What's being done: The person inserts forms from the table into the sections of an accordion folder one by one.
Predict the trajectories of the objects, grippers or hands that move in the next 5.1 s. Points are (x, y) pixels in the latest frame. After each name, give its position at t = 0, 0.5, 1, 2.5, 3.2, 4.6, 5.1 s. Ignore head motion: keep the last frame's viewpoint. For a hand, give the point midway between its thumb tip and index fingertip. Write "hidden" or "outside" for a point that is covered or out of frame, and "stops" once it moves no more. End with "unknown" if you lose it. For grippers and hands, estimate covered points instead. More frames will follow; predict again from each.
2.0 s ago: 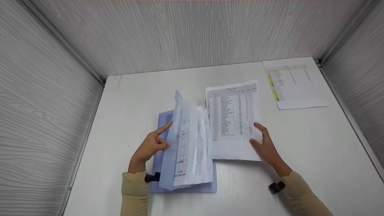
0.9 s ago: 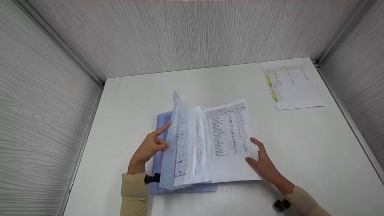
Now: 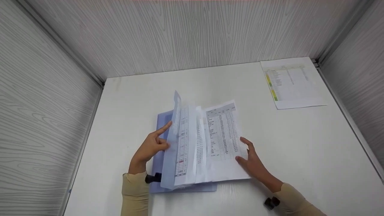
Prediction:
form with dense gray table: (218, 143) (212, 143) (213, 145) (211, 145) (210, 144) (210, 142) hidden
right hand: (236, 144) (226, 144) (223, 143) (216, 139) (209, 140) (210, 140) (225, 125)

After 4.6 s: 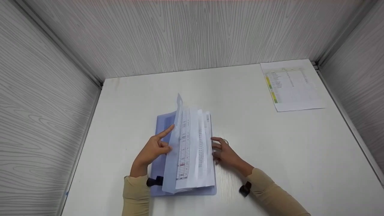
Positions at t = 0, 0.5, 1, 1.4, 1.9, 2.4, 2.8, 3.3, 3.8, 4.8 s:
form with yellow and green stripe: (292, 85) (292, 85) (292, 85) (292, 85) (292, 85) (292, 85) (292, 85) (288, 91) (280, 99) (272, 110)
right hand: (209, 143) (225, 127) (244, 115) (257, 110) (272, 105) (276, 108) (272, 110) (269, 117) (263, 128) (269, 126)

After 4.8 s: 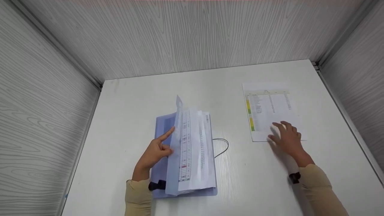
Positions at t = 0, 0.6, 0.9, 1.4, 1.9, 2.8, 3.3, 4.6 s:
form with yellow and green stripe: (272, 111) (272, 110) (272, 110) (272, 110) (272, 111) (270, 113) (274, 113) (263, 110)
right hand: (269, 127) (294, 116) (293, 118) (291, 117) (286, 119) (285, 120) (290, 121) (286, 116)

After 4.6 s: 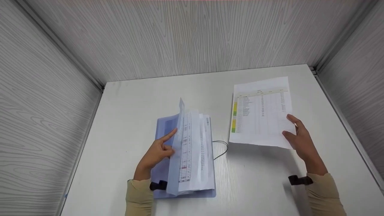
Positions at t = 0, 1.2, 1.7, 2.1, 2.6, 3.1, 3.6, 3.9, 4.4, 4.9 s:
form with yellow and green stripe: (262, 113) (224, 135) (216, 146) (208, 147) (200, 149) (199, 149) (199, 149) (197, 150) (200, 148) (198, 147)
right hand: (284, 119) (247, 139) (237, 148) (225, 152) (214, 154) (218, 138) (216, 138) stops

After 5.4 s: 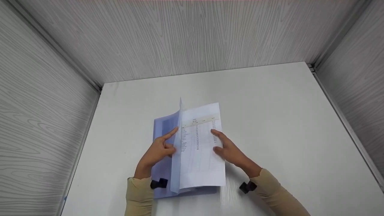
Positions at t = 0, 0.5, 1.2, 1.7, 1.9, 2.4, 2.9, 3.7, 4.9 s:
right hand: (210, 136) (209, 136) (207, 135) (213, 135) (213, 134) (209, 132) (207, 131) (208, 131) (209, 128)

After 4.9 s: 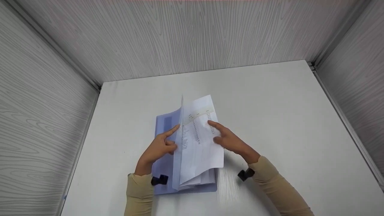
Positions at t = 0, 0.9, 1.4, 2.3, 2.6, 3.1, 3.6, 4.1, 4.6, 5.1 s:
right hand: (208, 127) (200, 131) (198, 131) (202, 130) (203, 130) (201, 129) (195, 130) (200, 128) (196, 131) (201, 128)

